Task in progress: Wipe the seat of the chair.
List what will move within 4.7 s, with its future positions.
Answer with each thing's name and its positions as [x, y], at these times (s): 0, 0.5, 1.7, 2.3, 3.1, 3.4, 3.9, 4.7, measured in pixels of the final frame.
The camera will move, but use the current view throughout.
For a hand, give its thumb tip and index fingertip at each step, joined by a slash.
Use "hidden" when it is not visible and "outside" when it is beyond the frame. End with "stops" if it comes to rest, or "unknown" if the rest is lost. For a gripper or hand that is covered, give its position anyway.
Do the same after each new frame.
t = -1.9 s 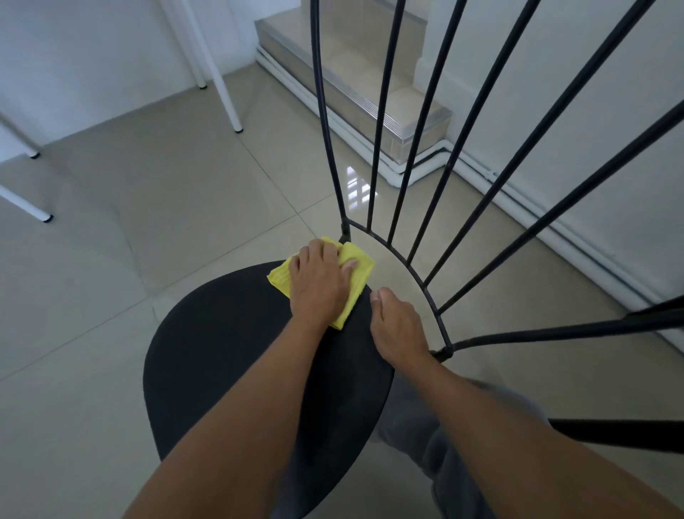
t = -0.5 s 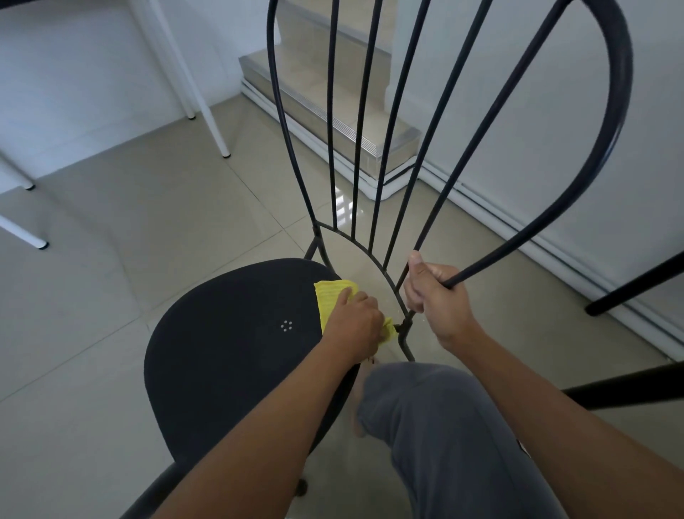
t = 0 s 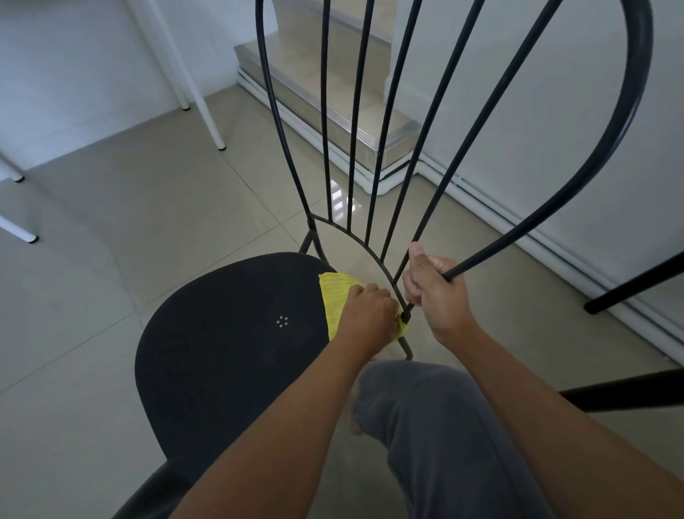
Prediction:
yellow cleaning cloth: [347, 302] [345, 305] [354, 305] [354, 309] [364, 318] [369, 321] [365, 328] [357, 310]
left hand: [393, 313]/[388, 312] [376, 320]/[366, 317] [397, 314]/[387, 317] [385, 313]/[373, 307] [396, 318]/[375, 314] [397, 318]/[389, 313] [378, 324]/[373, 315] [391, 316]/[377, 311]

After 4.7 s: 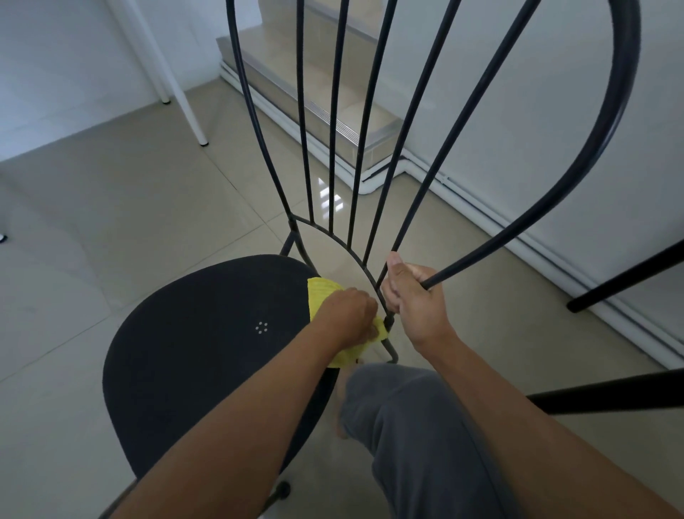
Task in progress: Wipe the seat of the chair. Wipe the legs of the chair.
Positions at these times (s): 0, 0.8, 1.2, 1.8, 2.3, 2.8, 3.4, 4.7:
yellow cleaning cloth: [340, 315] [337, 309] [341, 315] [271, 361] [224, 395] [212, 401] [210, 402] [165, 361]
black metal chair: [283, 321] [283, 320] [276, 320] [283, 310] [277, 317] [275, 321] [276, 319] [259, 239]
left hand: [375, 320]/[361, 315] [376, 314]/[364, 315] [348, 331]/[349, 310] [279, 383]/[273, 340] [234, 419]/[229, 365] [222, 422]/[215, 381] [220, 424]/[213, 376] [180, 382]/[163, 380]
right hand: [392, 255]/[402, 297] [390, 257]/[400, 299] [391, 254]/[400, 297] [364, 315]/[404, 301] [308, 369]/[351, 357] [299, 375]/[311, 370] [298, 372]/[307, 369] [264, 272]/[292, 271]

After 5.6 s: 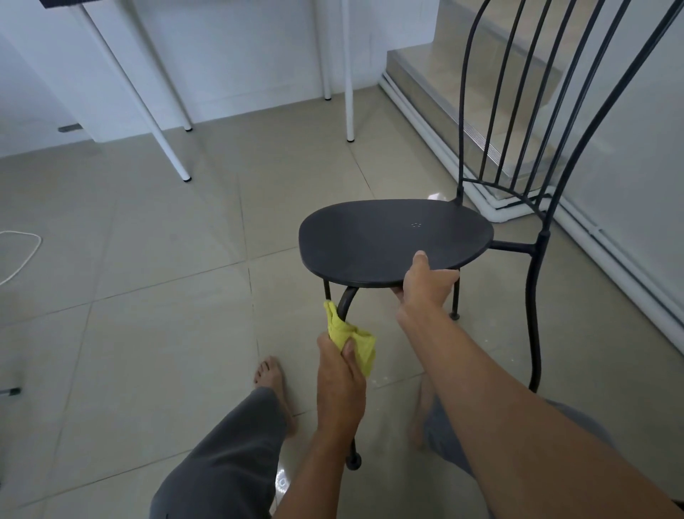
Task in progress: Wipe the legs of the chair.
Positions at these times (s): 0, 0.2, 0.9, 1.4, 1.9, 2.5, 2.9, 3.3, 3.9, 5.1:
yellow cleaning cloth: [349, 336] [350, 308] [352, 352] [351, 353] [355, 398] [356, 308] [353, 360] [355, 398] [355, 307] [356, 318]
left hand: [347, 339]/[347, 340] [349, 311]/[340, 302] [347, 353]/[346, 353] [348, 352]/[348, 356] [353, 401]/[353, 397] [348, 301]/[346, 302] [348, 358]/[348, 362] [355, 399]/[355, 394] [347, 296]/[345, 301] [349, 305]/[350, 309]
right hand: [416, 256]/[429, 260] [416, 260]/[430, 264] [414, 254]/[429, 258] [404, 262]/[405, 267] [394, 266]/[401, 271] [392, 258]/[399, 262] [392, 258]/[398, 262] [391, 256]/[398, 259] [390, 252]/[397, 253] [389, 263]/[394, 268]

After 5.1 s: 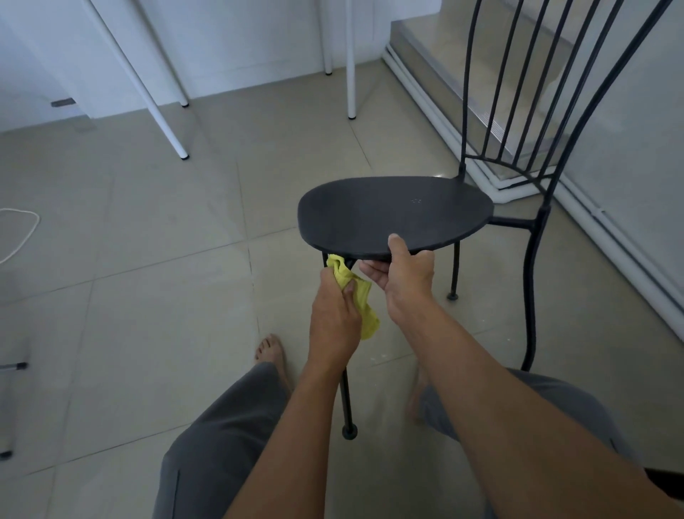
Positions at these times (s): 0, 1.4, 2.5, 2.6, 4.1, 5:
yellow cleaning cloth: [355, 293] [320, 304] [531, 283] [533, 285] [533, 320] [535, 271]
black metal chair: [432, 203] [441, 213] [451, 209] [451, 209] [446, 203] [444, 198]
left hand: [348, 280]/[349, 284] [309, 307]/[311, 310] [529, 268]/[527, 267] [524, 269]/[521, 264] [528, 308]/[523, 302] [526, 254]/[520, 255]
right hand: [389, 238]/[394, 244] [569, 166]/[551, 191] [562, 169]/[545, 197] [556, 176]/[538, 197] [546, 169]/[530, 198] [542, 159]/[537, 186]

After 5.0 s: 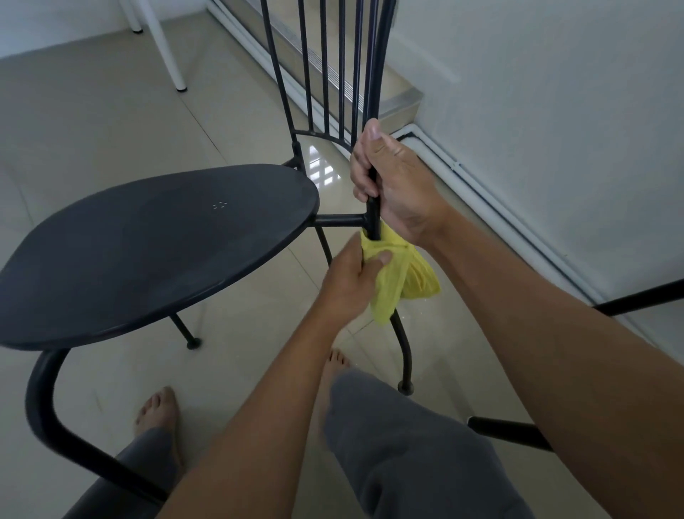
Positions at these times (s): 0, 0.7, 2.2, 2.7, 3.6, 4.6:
yellow cleaning cloth: [398, 271] [407, 301] [347, 328] [303, 443] outside outside
black metal chair: [248, 208] [248, 206] [238, 228] [248, 272] [272, 315] [267, 324]
left hand: [383, 252]/[379, 253] [395, 289]/[393, 285] [327, 309]/[336, 305] [222, 429]/[259, 414] [240, 496]/[272, 504] [269, 500]/[272, 488]
right hand: [366, 129]/[368, 169] [365, 128]/[368, 166] [370, 154]/[369, 205] [392, 210]/[401, 225] [401, 312]/[396, 291] [391, 326]/[391, 301]

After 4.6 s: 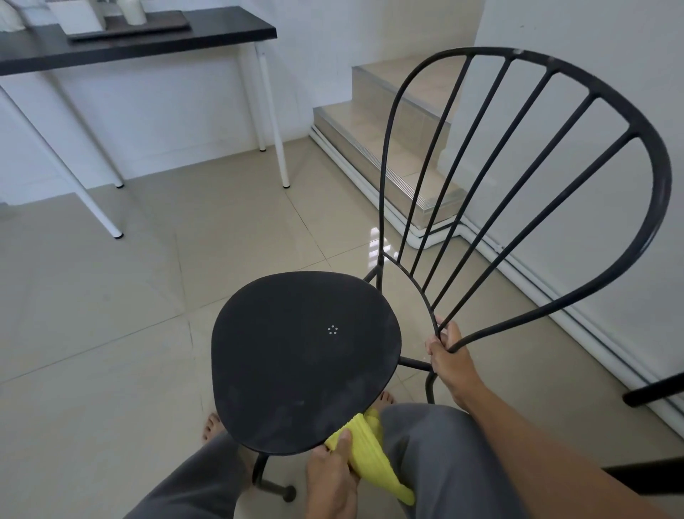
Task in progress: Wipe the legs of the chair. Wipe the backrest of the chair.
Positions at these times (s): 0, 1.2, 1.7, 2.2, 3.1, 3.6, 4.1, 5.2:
yellow cleaning cloth: [370, 452] [325, 326] [339, 316] [406, 324] [439, 309] [419, 292] [422, 289] [415, 275]
black metal chair: [352, 325] [358, 321] [365, 317] [366, 315] [380, 296] stops
left hand: [346, 430]/[347, 428] [321, 324]/[313, 299] [327, 325]/[330, 336] [388, 315]/[404, 319] [423, 303]/[441, 306] [405, 276]/[415, 279] [410, 273]/[426, 276] [406, 266]/[418, 268]
right hand: [429, 338]/[430, 323] [447, 360]/[444, 319] [481, 227]/[465, 233] [506, 192]/[492, 193] [494, 231]/[482, 270] stops

